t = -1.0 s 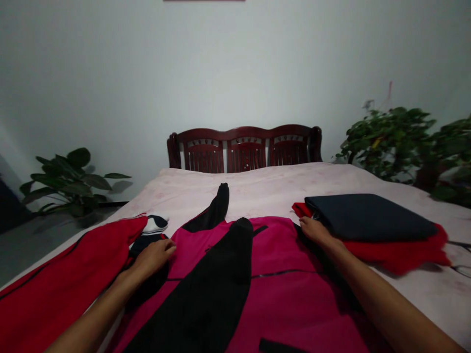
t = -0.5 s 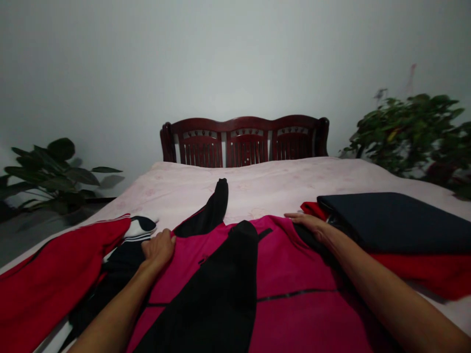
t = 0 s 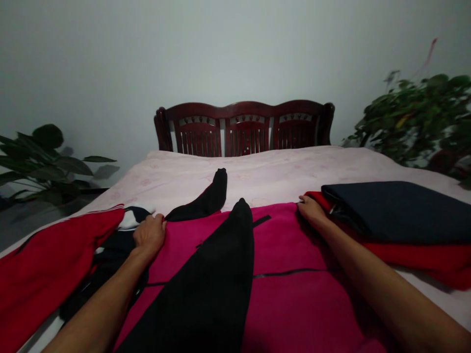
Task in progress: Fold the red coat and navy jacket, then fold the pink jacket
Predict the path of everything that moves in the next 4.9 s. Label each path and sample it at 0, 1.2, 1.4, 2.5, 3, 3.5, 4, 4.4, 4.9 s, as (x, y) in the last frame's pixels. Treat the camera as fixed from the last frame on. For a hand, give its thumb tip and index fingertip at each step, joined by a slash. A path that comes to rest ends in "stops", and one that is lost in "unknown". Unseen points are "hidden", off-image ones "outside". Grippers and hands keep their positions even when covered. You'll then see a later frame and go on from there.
pink jacket with black sleeves: (247, 275) (246, 296) stops
left hand: (167, 220)/(164, 219) outside/(148, 321) outside/(136, 330) outside stops
right hand: (293, 203)/(295, 197) (333, 318)/(323, 281) (351, 307)/(344, 276) (353, 307)/(347, 280) stops

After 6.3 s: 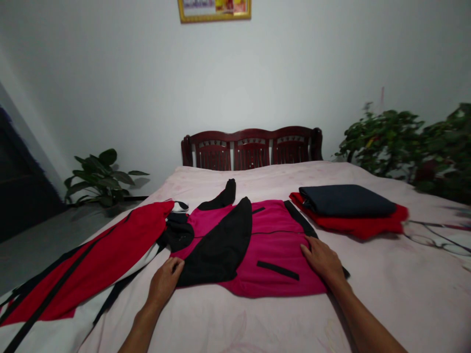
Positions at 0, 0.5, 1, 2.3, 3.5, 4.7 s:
pink jacket with black sleeves: (248, 246) (248, 246) (248, 246) (247, 246) (249, 246) (242, 238)
left hand: (183, 261)/(184, 267) (183, 261)/(184, 267) (183, 261)/(184, 267) (182, 261)/(184, 265) (200, 257)/(190, 254) (188, 241)/(183, 231)
right hand: (303, 243)/(305, 237) (304, 243)/(306, 236) (303, 243)/(305, 236) (303, 243)/(305, 236) (305, 245)/(305, 236) (275, 232)/(272, 223)

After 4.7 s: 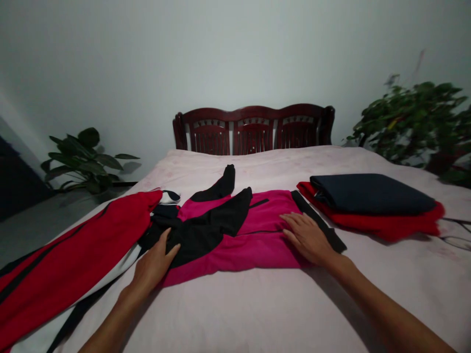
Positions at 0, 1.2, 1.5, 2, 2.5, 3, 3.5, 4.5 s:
left hand: (177, 242)/(171, 228) (158, 254)/(160, 256) (157, 254)/(160, 253) (162, 256)/(169, 253) (152, 264)/(166, 259) (230, 220)/(228, 223) (223, 217)/(223, 223) (177, 272)/(190, 252)
right hand: (284, 232)/(280, 221) (256, 184)/(253, 183) (312, 218)/(305, 211) (314, 226)/(307, 221) (334, 240)/(322, 234) (317, 229)/(315, 228) (335, 226)/(332, 227) (327, 243)/(318, 231)

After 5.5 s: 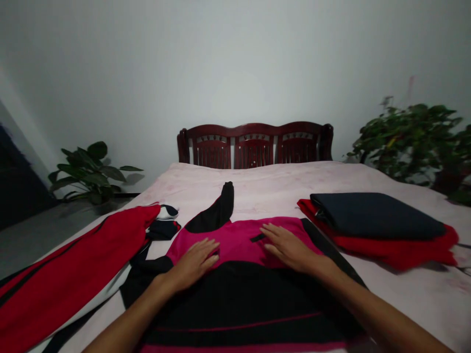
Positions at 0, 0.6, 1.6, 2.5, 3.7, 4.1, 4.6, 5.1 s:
pink jacket with black sleeves: (243, 277) (242, 270) (248, 280) (245, 283) (245, 282) (246, 286) stops
left hand: (216, 259)/(219, 245) (193, 234)/(193, 224) (189, 261)/(190, 260) (192, 246)/(191, 239) (197, 251)/(198, 237) (200, 249)/(204, 248) (203, 230)/(204, 231) (189, 257)/(185, 256)
right hand: (266, 246)/(259, 231) (278, 219)/(277, 217) (303, 247)/(297, 250) (229, 231)/(226, 228) (238, 209)/(237, 206) (277, 229)/(277, 231) (308, 221)/(316, 207) (315, 242)/(313, 240)

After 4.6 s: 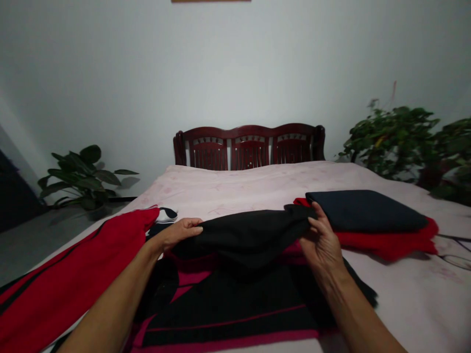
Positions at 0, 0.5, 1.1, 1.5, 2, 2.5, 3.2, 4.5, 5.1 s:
left hand: (206, 230)/(206, 231) (191, 257)/(187, 257) (192, 237)/(186, 244) (192, 238)/(186, 248) (217, 267)/(221, 257) (203, 270)/(206, 264) (188, 236)/(188, 241) (194, 259)/(191, 243) (188, 282)/(187, 265)
right hand: (306, 217)/(312, 204) (312, 238)/(310, 236) (299, 249)/(305, 251) (325, 213)/(330, 213) (315, 231)/(317, 230) (324, 232)/(319, 222) (238, 288)/(226, 279) (290, 247)/(287, 234) (290, 246)/(287, 233)

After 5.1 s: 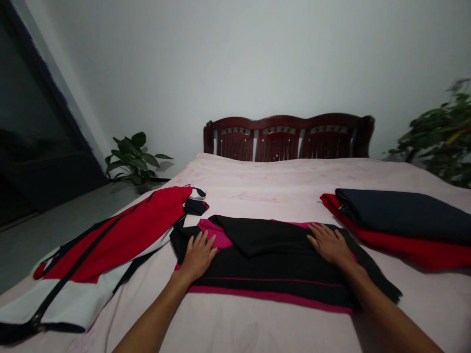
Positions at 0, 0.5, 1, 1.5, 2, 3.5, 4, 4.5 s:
pink jacket with black sleeves: (271, 260) (271, 260) (266, 260) (264, 262) (260, 262) (261, 263) (261, 262) (253, 259)
left hand: (214, 246)/(213, 234) (208, 241)/(204, 230) (247, 254)/(254, 241) (254, 260)/(272, 258) (265, 235)/(262, 226) (264, 242)/(257, 229) (285, 245)/(287, 230) (281, 218)/(303, 219)
right hand: (309, 236)/(308, 225) (309, 236)/(308, 225) (313, 229)/(312, 224) (317, 219)/(320, 221) (346, 224)/(340, 217) (329, 237)/(338, 230) (346, 239)/(337, 238) (299, 216)/(299, 215)

